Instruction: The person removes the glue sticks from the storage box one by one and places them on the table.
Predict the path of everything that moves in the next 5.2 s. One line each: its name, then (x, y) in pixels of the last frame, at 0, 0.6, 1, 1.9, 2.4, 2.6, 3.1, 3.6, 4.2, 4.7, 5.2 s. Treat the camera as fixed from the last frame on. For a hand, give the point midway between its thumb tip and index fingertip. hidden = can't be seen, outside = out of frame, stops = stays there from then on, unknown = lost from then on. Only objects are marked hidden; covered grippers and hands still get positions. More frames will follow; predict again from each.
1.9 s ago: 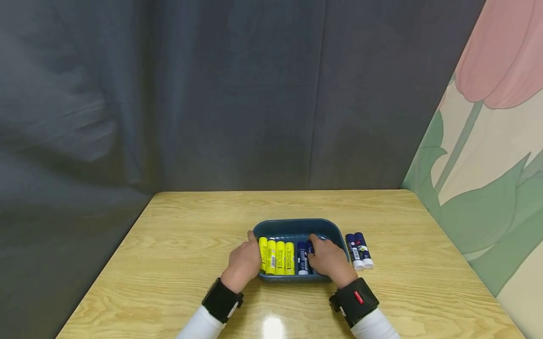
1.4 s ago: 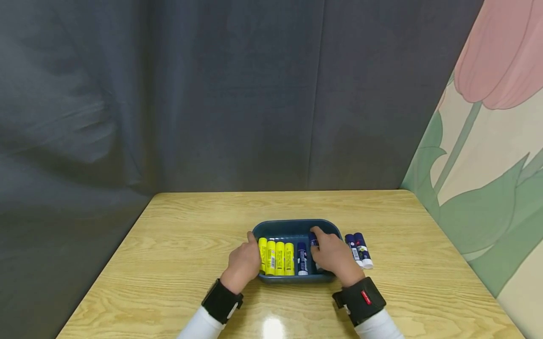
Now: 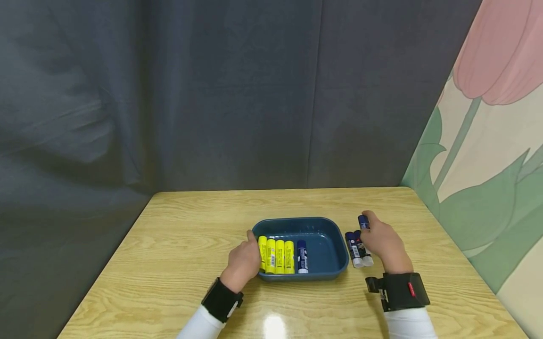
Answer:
dark blue glue stick with white base: (367, 233) (376, 244) (374, 246) (373, 246) (372, 246) (372, 246) (372, 246) (372, 246) (375, 245) (375, 245) hidden
right hand: (370, 220) (381, 232) (379, 235) (382, 233) (380, 235) (379, 235) (379, 235) (381, 235) (382, 235) (383, 235) (366, 223)

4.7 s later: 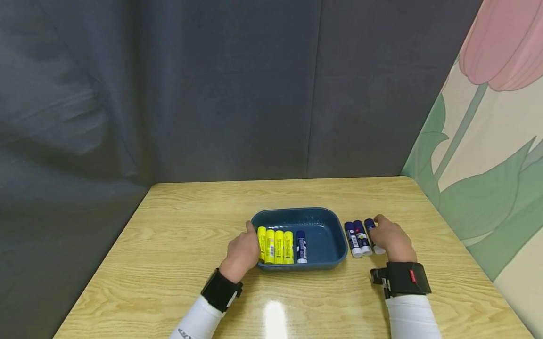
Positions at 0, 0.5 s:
right hand: (382, 226) (366, 215)

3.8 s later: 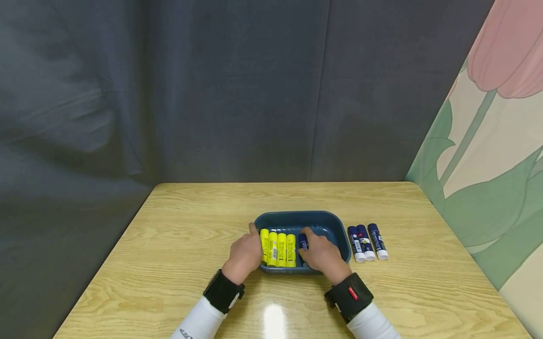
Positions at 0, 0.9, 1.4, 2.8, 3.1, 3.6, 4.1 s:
right hand: (305, 241) (305, 242) (305, 242) (306, 242) (306, 242) (307, 241) (313, 231)

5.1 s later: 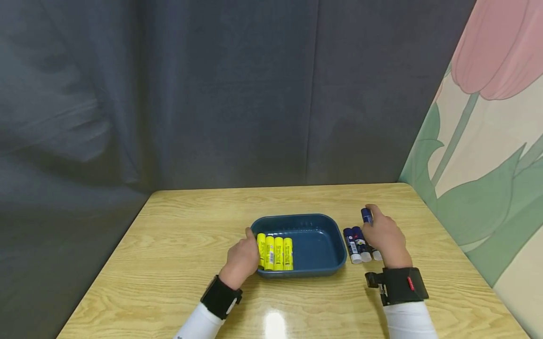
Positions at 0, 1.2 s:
dark blue glue stick with white base: (371, 227) (384, 241)
right hand: (374, 215) (389, 231)

